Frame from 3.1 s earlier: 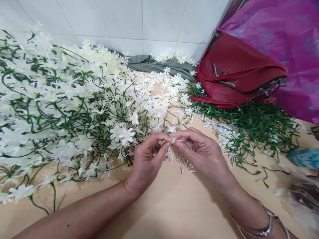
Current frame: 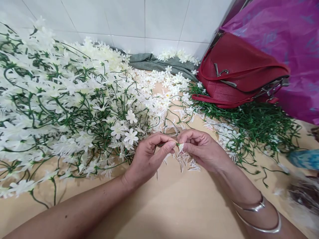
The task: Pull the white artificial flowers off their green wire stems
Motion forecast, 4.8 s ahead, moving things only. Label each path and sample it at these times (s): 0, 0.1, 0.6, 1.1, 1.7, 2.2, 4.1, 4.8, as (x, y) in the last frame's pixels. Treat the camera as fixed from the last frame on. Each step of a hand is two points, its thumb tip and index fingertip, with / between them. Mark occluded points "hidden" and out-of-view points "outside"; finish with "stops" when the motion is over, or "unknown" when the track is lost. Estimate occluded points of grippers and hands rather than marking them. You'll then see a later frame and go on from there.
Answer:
green wire stem: (174, 143) (174, 143) (162, 147) (160, 146) (161, 143) (159, 144) hidden hidden
white artificial flower: (181, 147) (181, 147) (178, 147) (176, 146) (174, 142) (176, 140) hidden hidden
green wire stem: hidden hidden hidden hidden hidden hidden (184, 161) (184, 155)
left hand: (174, 143)/(176, 150) (174, 143)/(176, 151) (174, 143)/(177, 152) (173, 142)/(174, 151) (172, 139)/(172, 147) (171, 139)/(171, 144) (156, 165)/(176, 140) (166, 152)/(170, 141)
right hand: (181, 145)/(182, 144) (181, 145)/(182, 144) (178, 144)/(180, 146) (174, 144)/(179, 148) (174, 142)/(176, 142) (183, 150)/(184, 141) (195, 136)/(195, 142) (173, 150)/(174, 151)

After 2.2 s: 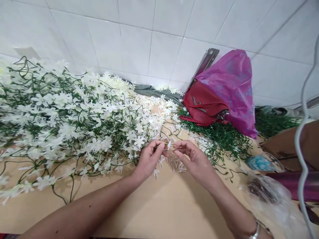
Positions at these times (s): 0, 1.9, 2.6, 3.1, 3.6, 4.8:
green wire stem: hidden (174, 151) (174, 149) (164, 145) (166, 151) (160, 144)
left hand: (166, 143)/(166, 148) (158, 156)/(170, 138) (163, 153)/(165, 146) (165, 150)/(161, 150) (163, 149)/(162, 147) (156, 146)/(161, 150)
right hand: (174, 150)/(174, 146) (182, 145)/(183, 150) (168, 151)/(168, 153) (171, 143)/(170, 146) (175, 140)/(177, 140) (188, 138)/(186, 139)

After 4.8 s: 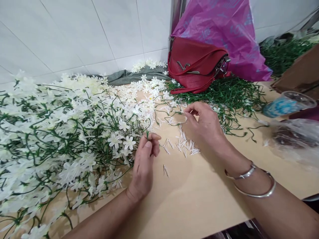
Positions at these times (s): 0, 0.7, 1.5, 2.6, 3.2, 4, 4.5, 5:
green wire stem: (149, 138) (155, 139) (149, 137) (153, 133) (155, 139) (154, 147) (152, 148) (152, 146)
left hand: (151, 140)/(159, 142) (153, 133)/(164, 141) (147, 134)/(154, 137) (158, 135)/(164, 141) (161, 136)/(165, 143) (162, 137)/(164, 141) (161, 137)/(163, 136) (158, 138)/(162, 138)
right hand: (187, 114)/(185, 116) (171, 128)/(172, 130) (179, 121)/(172, 125) (180, 114)/(176, 109) (177, 128)/(178, 130) (163, 136)/(162, 136) stops

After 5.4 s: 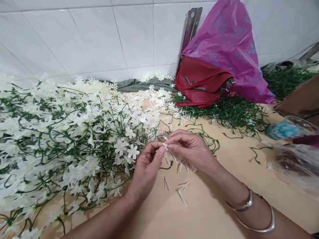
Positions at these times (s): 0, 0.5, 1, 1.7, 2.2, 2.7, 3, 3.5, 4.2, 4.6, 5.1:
green wire stem: (158, 157) (155, 157) (152, 153) (155, 152) (162, 156) (168, 150) (170, 151) (172, 151) (172, 151) stops
white artificial flower: (165, 146) (163, 144) (163, 145) (169, 143) (176, 139) (178, 146) (178, 151) (179, 152) (178, 152) (175, 152) (175, 153)
left hand: (164, 146)/(165, 149) (162, 144)/(158, 151) (162, 146)/(158, 151) (163, 148)/(164, 148) (163, 145)/(172, 145) (167, 150)/(175, 158) (170, 154)/(174, 167) (174, 155)/(175, 168) (175, 156)/(175, 168) (175, 156)/(169, 170) (174, 157)/(170, 171)
right hand: (167, 146)/(165, 145) (173, 139)/(171, 139) (166, 147)/(169, 149) (170, 141)/(169, 142) (175, 137)/(176, 136) (176, 143)/(178, 146) (176, 148)/(179, 152) (175, 151)/(179, 153) (174, 152)/(178, 152) (174, 153)/(181, 152) (173, 156)/(183, 155)

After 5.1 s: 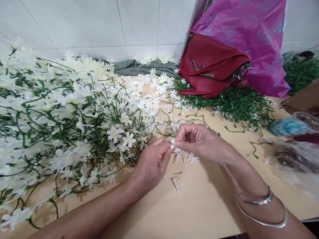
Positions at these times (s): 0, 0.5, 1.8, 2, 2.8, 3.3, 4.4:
green wire stem: (168, 143) (168, 142) (163, 145) (154, 139) (152, 144) (152, 143) (149, 136)
white artificial flower: (173, 143) (174, 138) (170, 135) (154, 123) (144, 130) (144, 134) hidden
left hand: (172, 148)/(167, 161) (170, 143)/(172, 154) (165, 140)/(170, 150) (156, 135)/(158, 142) (156, 133)/(164, 134) (156, 133)/(168, 137) (163, 136)/(160, 133)
right hand: (171, 146)/(181, 146) (176, 136)/(172, 133) (172, 138)/(173, 137) (175, 157)/(176, 153) (186, 119)/(189, 121) (160, 98)/(159, 99) (192, 164)/(187, 167)

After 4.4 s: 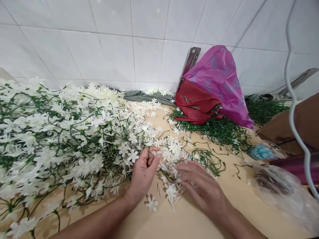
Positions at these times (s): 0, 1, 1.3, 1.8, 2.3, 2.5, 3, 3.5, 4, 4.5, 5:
green wire stem: (150, 153) (151, 153) (151, 154) (153, 153) (155, 153) (156, 154) (159, 155) (158, 155) (149, 146) (149, 147) (172, 156)
white artificial flower: hidden (167, 148) (168, 149) (162, 152) (162, 152) (164, 152) (164, 151) (164, 151) (172, 149) (165, 167) (173, 170)
left hand: (161, 153)/(159, 151) (161, 152)/(159, 157) (161, 153)/(157, 158) (162, 155)/(157, 160) (164, 156)/(159, 159) (165, 158)/(161, 161) (165, 158)/(162, 161) (166, 157)/(165, 160) (152, 151)/(154, 150) (156, 152)/(157, 142) (165, 166)/(177, 150)
right hand: (184, 179)/(179, 181) (170, 149)/(172, 151) (171, 150)/(170, 147) (166, 155)/(164, 156) (166, 154)/(164, 157) (166, 154)/(166, 157) (166, 156)/(167, 153) (170, 154)/(170, 156) (174, 150)/(179, 152) (166, 167)/(170, 162) (173, 172)/(173, 167)

